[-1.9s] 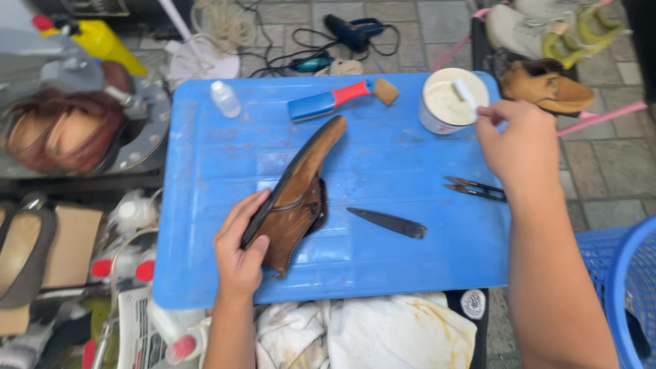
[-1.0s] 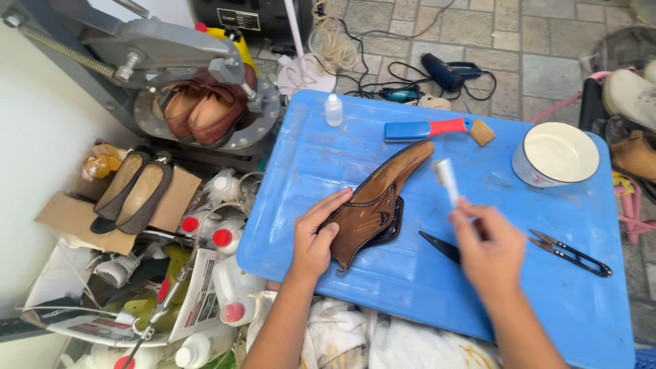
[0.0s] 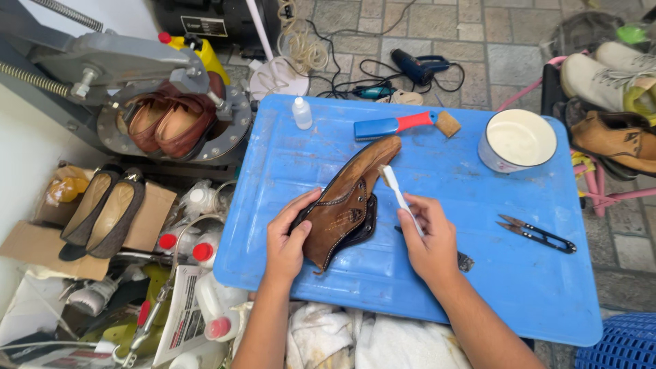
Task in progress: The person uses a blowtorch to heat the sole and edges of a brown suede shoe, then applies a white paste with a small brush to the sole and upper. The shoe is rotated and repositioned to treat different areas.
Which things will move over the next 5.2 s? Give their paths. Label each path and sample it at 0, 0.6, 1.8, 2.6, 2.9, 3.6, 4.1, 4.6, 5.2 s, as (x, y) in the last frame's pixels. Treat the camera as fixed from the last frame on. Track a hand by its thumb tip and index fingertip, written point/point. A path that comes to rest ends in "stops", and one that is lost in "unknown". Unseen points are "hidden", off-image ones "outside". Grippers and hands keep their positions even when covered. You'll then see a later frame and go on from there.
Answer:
brown suede shoe: (343, 205) (347, 209) (347, 209) (347, 209) (347, 209) (357, 201) (360, 201) stops
small white toothbrush: (401, 199) hidden hidden (563, 148) (543, 156) (507, 162) (393, 189) (386, 206) (377, 209)
left hand: (308, 223)/(316, 194) (256, 237)/(249, 202) (339, 249)/(339, 222) (329, 267)/(328, 239) (322, 243)/(310, 211) (348, 245)/(334, 183) (341, 242)/(334, 183) (339, 242)/(338, 182) (327, 240)/(343, 182)
right hand: (403, 212)/(407, 201) (587, 170)/(587, 178) (646, 218)/(653, 238) (558, 166)/(575, 149) (556, 167)/(553, 161) (507, 180)/(512, 169) (401, 213)/(398, 202) (405, 217)/(404, 210) (401, 214)/(401, 207)

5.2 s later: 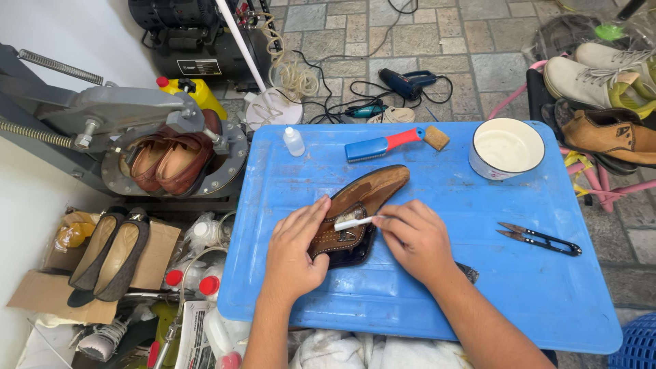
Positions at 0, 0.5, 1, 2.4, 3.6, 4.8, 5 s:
small white toothbrush: (365, 220) (393, 201) (422, 183) (406, 213) (374, 230) (422, 197) (398, 207)
left hand: (318, 255)/(327, 197) (318, 254)/(327, 196) (328, 260)/(330, 195) (372, 227)/(343, 196) (370, 242)/(337, 198) stops
right hand: (389, 223)/(387, 216) (398, 215)/(398, 211) (447, 199)/(442, 190) (420, 240)/(419, 225) (389, 252)/(384, 237) (419, 217)/(419, 209) (414, 221)/(415, 213)

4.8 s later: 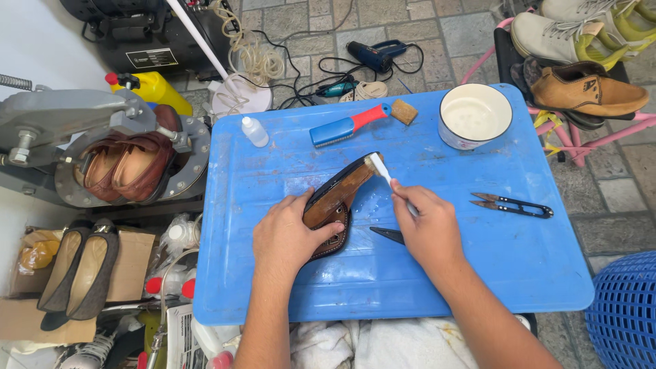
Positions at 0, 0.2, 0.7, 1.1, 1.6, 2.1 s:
brown suede shoe: (329, 206) (328, 209) (330, 204) (322, 212) (318, 212) (315, 211)
small white toothbrush: (390, 180) (367, 193) (473, 124) (497, 114) (364, 174) (339, 196)
left hand: (343, 229)/(309, 191) (343, 227)/(311, 191) (343, 225)/(309, 196) (332, 214)/(301, 217) (331, 208)/(307, 219) (328, 210)/(308, 214)
right hand: (389, 201)/(388, 194) (384, 206)/(385, 197) (495, 122)/(493, 120) (497, 134)/(501, 120) (367, 194)/(367, 185) (354, 210)/(353, 205)

